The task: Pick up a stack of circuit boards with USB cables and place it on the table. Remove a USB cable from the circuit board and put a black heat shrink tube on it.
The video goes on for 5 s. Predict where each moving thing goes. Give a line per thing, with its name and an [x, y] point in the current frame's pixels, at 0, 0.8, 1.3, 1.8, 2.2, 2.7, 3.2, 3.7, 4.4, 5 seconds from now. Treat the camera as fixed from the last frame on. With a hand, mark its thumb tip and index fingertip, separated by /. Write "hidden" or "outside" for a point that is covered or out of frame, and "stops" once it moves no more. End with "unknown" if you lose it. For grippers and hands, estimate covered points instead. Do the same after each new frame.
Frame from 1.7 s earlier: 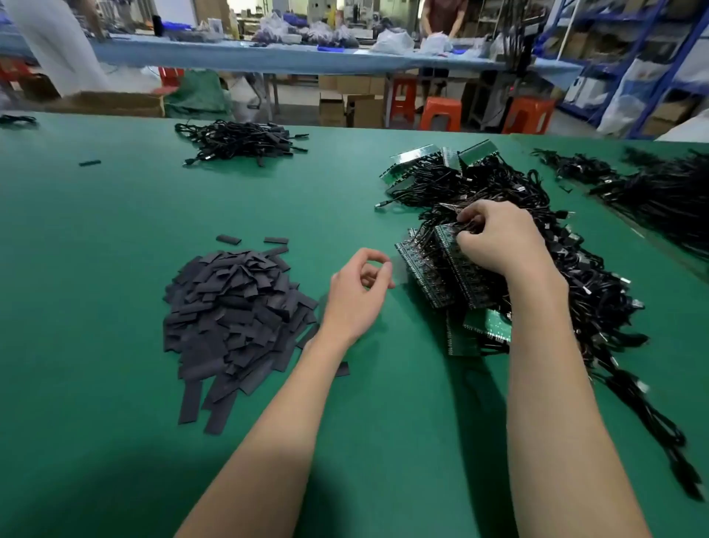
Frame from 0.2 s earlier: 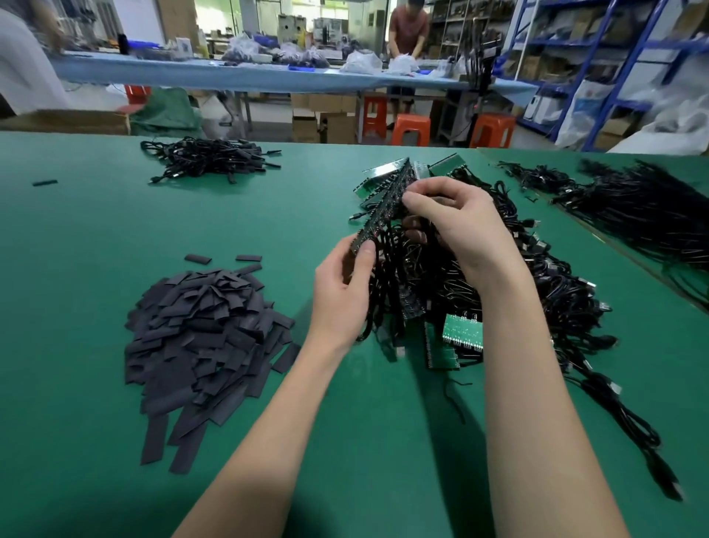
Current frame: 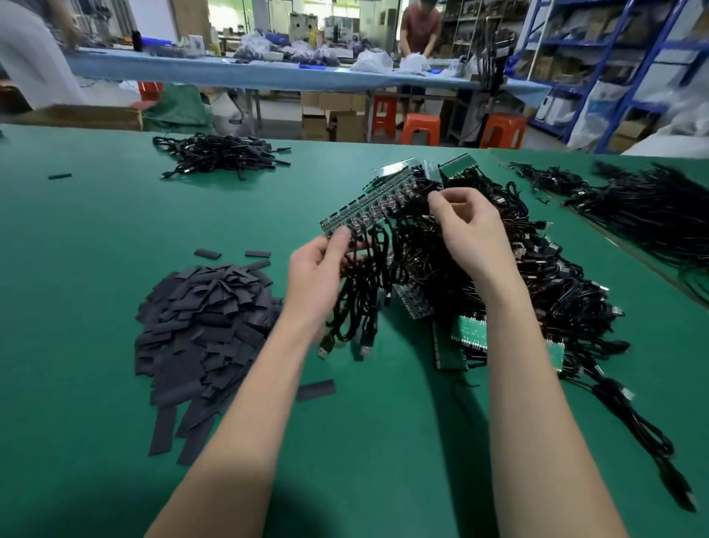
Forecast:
circuit board strip with black USB cables: [371, 244] [310, 255] [311, 266] [313, 270] [335, 277] [349, 274] [343, 282] [333, 250] [347, 264] [333, 303]
black USB cable with small board: hidden [373, 247] [378, 280] [380, 283] [384, 292] [388, 293] [380, 299] [395, 318] [405, 313] [388, 288]
left hand: [344, 224]/[349, 257] [278, 222]/[258, 222] [287, 230]/[268, 220] [288, 234]/[275, 222] [347, 164]/[341, 199] [380, 177]/[357, 239] [374, 181]/[365, 243] [358, 138]/[359, 195] [349, 277]/[329, 257] [343, 291]/[335, 273]
right hand: [434, 189]/[433, 195] [421, 267]/[422, 254] [430, 244]/[427, 246] [379, 224]/[378, 225] [383, 236]/[380, 237] [385, 240]/[383, 240] [380, 243]/[375, 241] [376, 262]/[376, 264] [394, 245]/[386, 257] [359, 204]/[361, 216]

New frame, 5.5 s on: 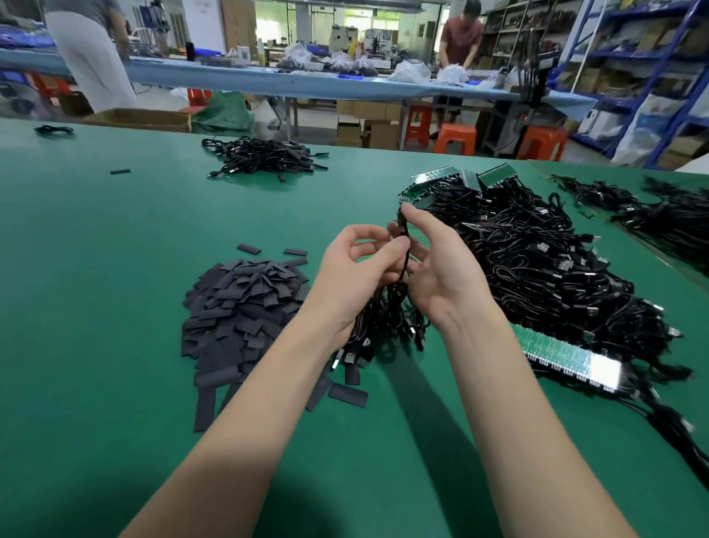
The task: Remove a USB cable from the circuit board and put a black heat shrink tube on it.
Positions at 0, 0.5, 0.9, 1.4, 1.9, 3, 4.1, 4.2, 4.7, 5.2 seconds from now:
black USB cable with small board: [403, 283] [356, 290] [339, 291] [337, 298] [317, 319] [297, 342] [342, 327] [343, 327] [341, 330] [349, 321]
black heat shrink tube: [348, 395] [348, 395] [347, 393] [389, 354] [422, 228] [411, 264] [410, 243] stops
left hand: [404, 241]/[391, 235] [360, 233]/[343, 224] [344, 238]/[335, 224] [359, 239]/[358, 227] [360, 256]/[357, 243] [370, 300]/[369, 286] [389, 261]/[391, 250] [390, 262]/[392, 251] [394, 266]/[391, 248] [393, 258]/[393, 248]
right hand: [396, 213]/[394, 221] [377, 260]/[388, 270] [345, 404]/[370, 372] [393, 363]/[396, 354] [408, 230]/[413, 222] [401, 280]/[398, 264] [412, 242]/[407, 234] [411, 240]/[405, 233] [404, 251]/[393, 244] [406, 242]/[398, 237]

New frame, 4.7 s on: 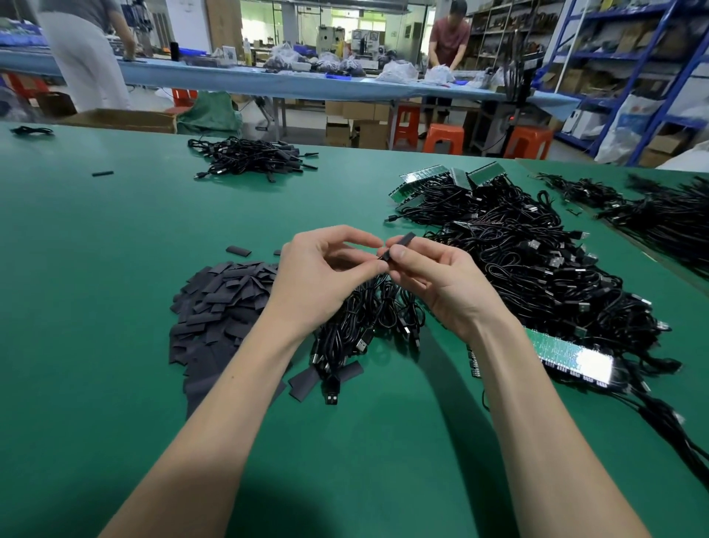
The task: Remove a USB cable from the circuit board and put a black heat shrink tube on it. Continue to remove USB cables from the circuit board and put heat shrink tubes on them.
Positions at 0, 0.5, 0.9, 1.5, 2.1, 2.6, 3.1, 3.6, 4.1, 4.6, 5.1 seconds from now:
black USB cable with small board: [335, 333] [343, 323] [341, 328] [347, 320] [350, 321] [350, 324] [353, 319] [354, 322] [369, 270] [368, 191] [331, 216]
black heat shrink tube: [399, 246] [400, 241] [398, 246] [387, 235] [387, 234] [386, 239] [386, 232] [385, 233] [416, 230] [412, 193] [370, 214]
left hand: [387, 266]/[384, 248] [386, 259]/[386, 248] [386, 261]/[385, 252] [374, 255]/[373, 247] [374, 256]/[374, 249] [374, 259]/[373, 253] [370, 254]/[368, 249] [372, 255]/[371, 250] [383, 290]/[382, 275] [372, 200]/[371, 186] [331, 237]/[325, 223]
right hand: [397, 250]/[386, 243] [399, 242]/[391, 237] [396, 250]/[387, 247] [384, 229]/[390, 206] [380, 226]/[397, 195] [384, 228]/[390, 210] [383, 227]/[393, 208] [383, 229]/[390, 214] [420, 218]/[429, 209] [442, 254]/[411, 255] [427, 257]/[398, 268]

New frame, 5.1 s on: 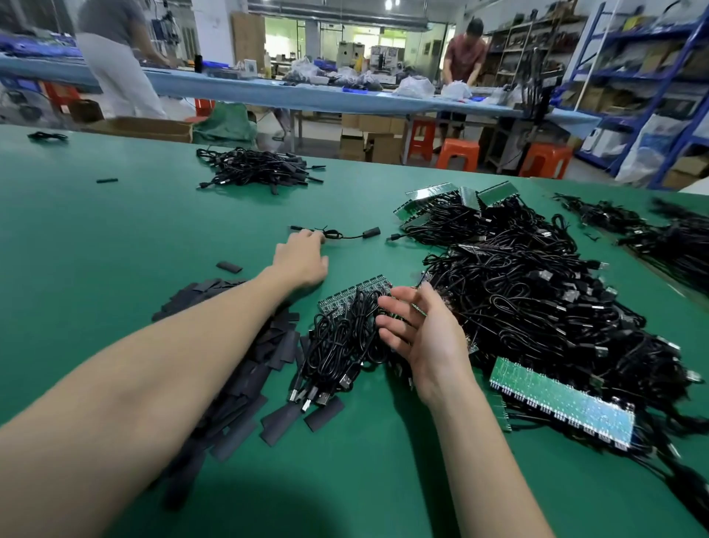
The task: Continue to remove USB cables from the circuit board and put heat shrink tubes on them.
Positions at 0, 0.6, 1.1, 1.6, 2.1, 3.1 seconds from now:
circuit board strip with black USB cables: [346, 333] [346, 333] [303, 374] [318, 376] [316, 387] [317, 382]
black USB cable with small board: hidden hidden [382, 386] [396, 373] [376, 379] [400, 349]
left hand: [326, 256]/[322, 240] [306, 282]/[294, 283] [343, 277]/[344, 294] [358, 241]/[354, 283] [351, 224]/[350, 268] [352, 276]/[355, 296]
right hand: [423, 285]/[390, 296] [401, 290]/[391, 296] [343, 334]/[347, 331] [364, 274]/[366, 289] [352, 273]/[350, 281] [400, 236]/[401, 258]

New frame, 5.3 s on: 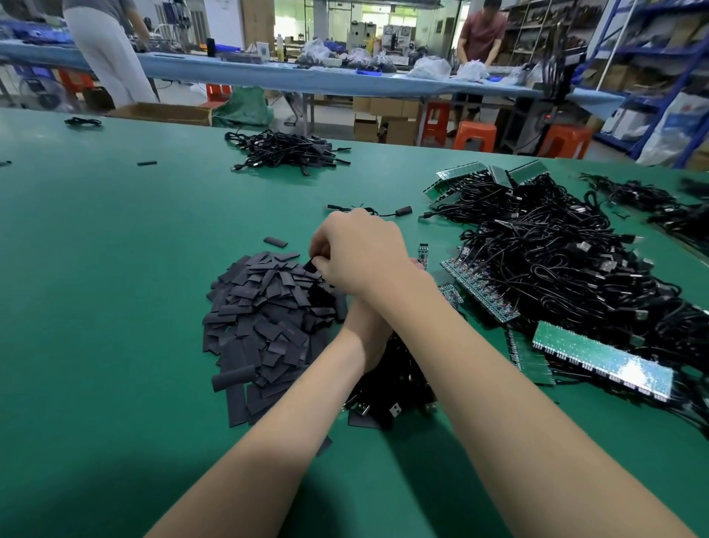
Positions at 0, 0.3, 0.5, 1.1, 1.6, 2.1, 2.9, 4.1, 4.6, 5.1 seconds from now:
black USB cable with small board: hidden [407, 330] [411, 327] [416, 332] [412, 333] [415, 332] [417, 343] [411, 349] [413, 352] [416, 358]
black heat shrink tube: [312, 266] [363, 216] [453, 226] [441, 242] [441, 244] [454, 236] [463, 251] [465, 266] [463, 267] [451, 280]
right hand: [320, 249]/[309, 248] [371, 201]/[367, 195] [465, 213]/[458, 204] [449, 233]/[444, 228] [437, 254]/[435, 234] [453, 238]/[447, 228] [464, 254]/[451, 243] [464, 273]/[454, 261] [460, 274]/[448, 268] [448, 288]/[439, 282]

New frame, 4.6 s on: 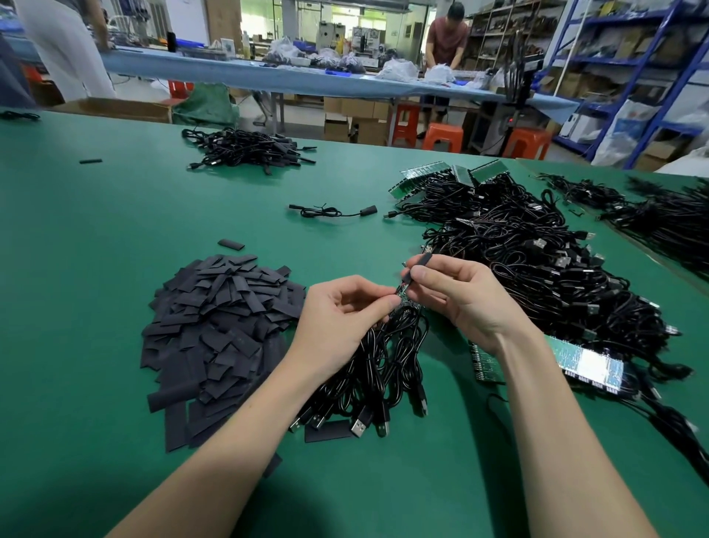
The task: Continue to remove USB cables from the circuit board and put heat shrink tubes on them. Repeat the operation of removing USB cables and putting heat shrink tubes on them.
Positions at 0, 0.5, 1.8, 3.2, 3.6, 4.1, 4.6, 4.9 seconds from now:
circuit board strip with black USB cables: [377, 361] [377, 361] [377, 361] [377, 361] [377, 361] [349, 347] [344, 362] [345, 362]
black USB cable with small board: [369, 357] [372, 363] [366, 359] [331, 216] stops
black heat shrink tube: [419, 266] [406, 280] [390, 275] [372, 217] stops
left hand: [397, 303]/[395, 297] [395, 307]/[383, 295] [388, 298]/[373, 289] [359, 233]/[357, 225] [383, 286]/[381, 291] [362, 242]/[370, 266] [356, 214]/[342, 283] [362, 214]/[350, 283]
right hand: [416, 274]/[406, 267] [404, 289]/[396, 283] [389, 267]/[386, 255] [402, 258]/[390, 267] [407, 269]/[401, 275] [378, 262]/[377, 262] [365, 277]/[369, 275] [368, 281]/[369, 279]

